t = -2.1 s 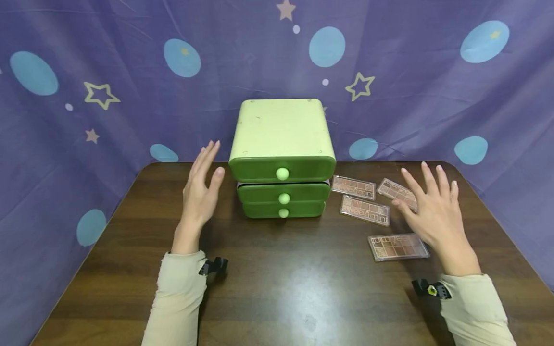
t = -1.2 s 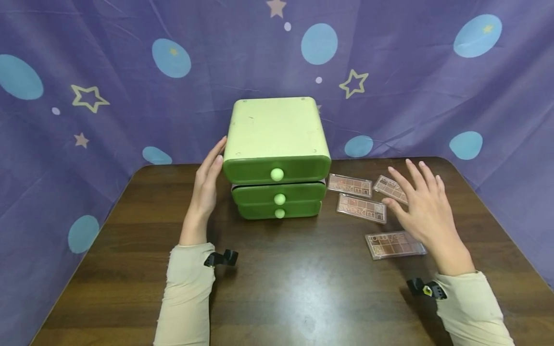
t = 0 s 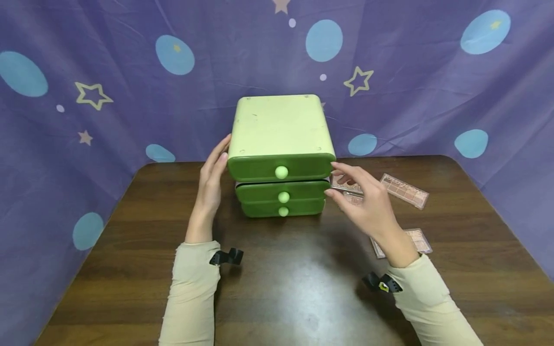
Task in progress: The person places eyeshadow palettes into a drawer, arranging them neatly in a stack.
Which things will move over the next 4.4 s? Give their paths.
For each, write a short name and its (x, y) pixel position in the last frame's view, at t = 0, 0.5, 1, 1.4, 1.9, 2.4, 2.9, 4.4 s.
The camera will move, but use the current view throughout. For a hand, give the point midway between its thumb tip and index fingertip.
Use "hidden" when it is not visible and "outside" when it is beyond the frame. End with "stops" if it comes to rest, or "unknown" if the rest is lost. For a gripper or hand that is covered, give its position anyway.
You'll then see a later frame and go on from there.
green drawer with round knob: (281, 167) (281, 167) (281, 168) (281, 167) (282, 173) (281, 182) (281, 193) (283, 217)
right hand: (323, 178) (286, 173) (274, 174) (274, 174) (275, 181) (274, 190) (274, 203) (277, 228)

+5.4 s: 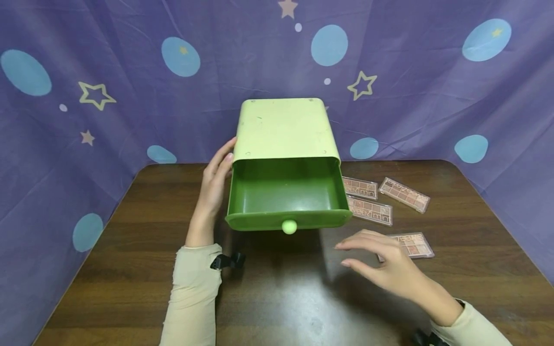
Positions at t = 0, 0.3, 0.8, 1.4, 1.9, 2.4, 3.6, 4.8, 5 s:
clear eyeshadow palette: (404, 245) (404, 245) (404, 245) (404, 245) (402, 246) (402, 246) (408, 224) (364, 191) (349, 185)
right hand: (335, 256) (356, 254) (385, 250) (398, 244) (392, 250) (391, 250) (399, 228) (353, 194) (340, 190)

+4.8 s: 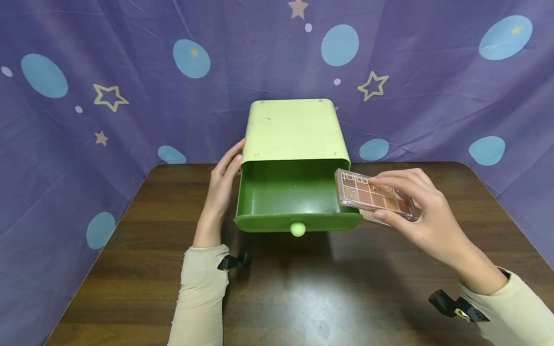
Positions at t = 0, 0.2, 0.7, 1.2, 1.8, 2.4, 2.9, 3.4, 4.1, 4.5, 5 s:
clear eyeshadow palette: (375, 195) (360, 189) (321, 187) (300, 190) (298, 199) (293, 199) stops
right hand: (364, 197) (350, 193) (309, 190) (289, 193) (286, 200) (283, 200) (284, 200) (290, 191) (349, 193) (373, 194) (381, 203)

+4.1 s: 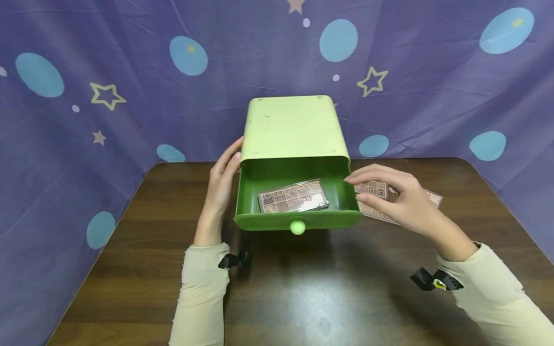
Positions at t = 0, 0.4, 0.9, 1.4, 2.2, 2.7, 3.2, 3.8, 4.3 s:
clear eyeshadow palette: (377, 212) (377, 212) (377, 212) (377, 212) (378, 209) (382, 209) (391, 205) (399, 200) (402, 195)
right hand: (348, 191) (372, 191) (381, 200) (381, 206) (373, 211) (377, 212) (386, 207) (394, 203) (399, 202)

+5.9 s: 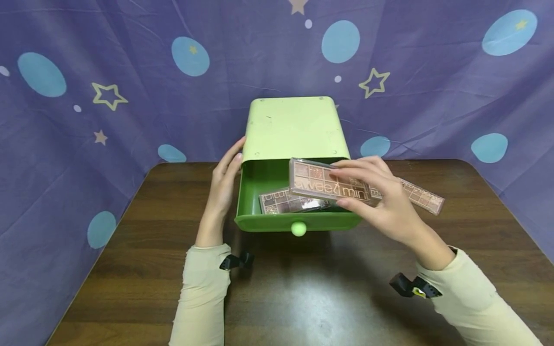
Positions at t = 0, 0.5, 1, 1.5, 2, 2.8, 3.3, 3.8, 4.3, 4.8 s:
clear eyeshadow palette: (332, 183) (313, 185) (302, 194) stops
right hand: (329, 188) (308, 190) (297, 196) (297, 200) (298, 199) (338, 187) (375, 188) (398, 190) (413, 188) (418, 193)

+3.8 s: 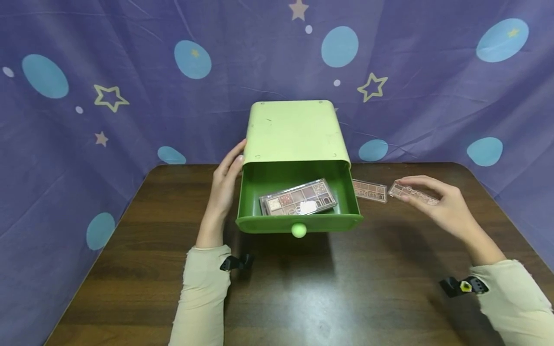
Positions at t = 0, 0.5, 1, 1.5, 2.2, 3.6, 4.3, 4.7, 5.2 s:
clear eyeshadow palette: (415, 196) (415, 196) (415, 196) (414, 198) (413, 197) (414, 195) (396, 192) hidden (349, 189)
right hand: (396, 192) (410, 191) (416, 195) (411, 196) (406, 198) (411, 200) (400, 202) (380, 199) (350, 197)

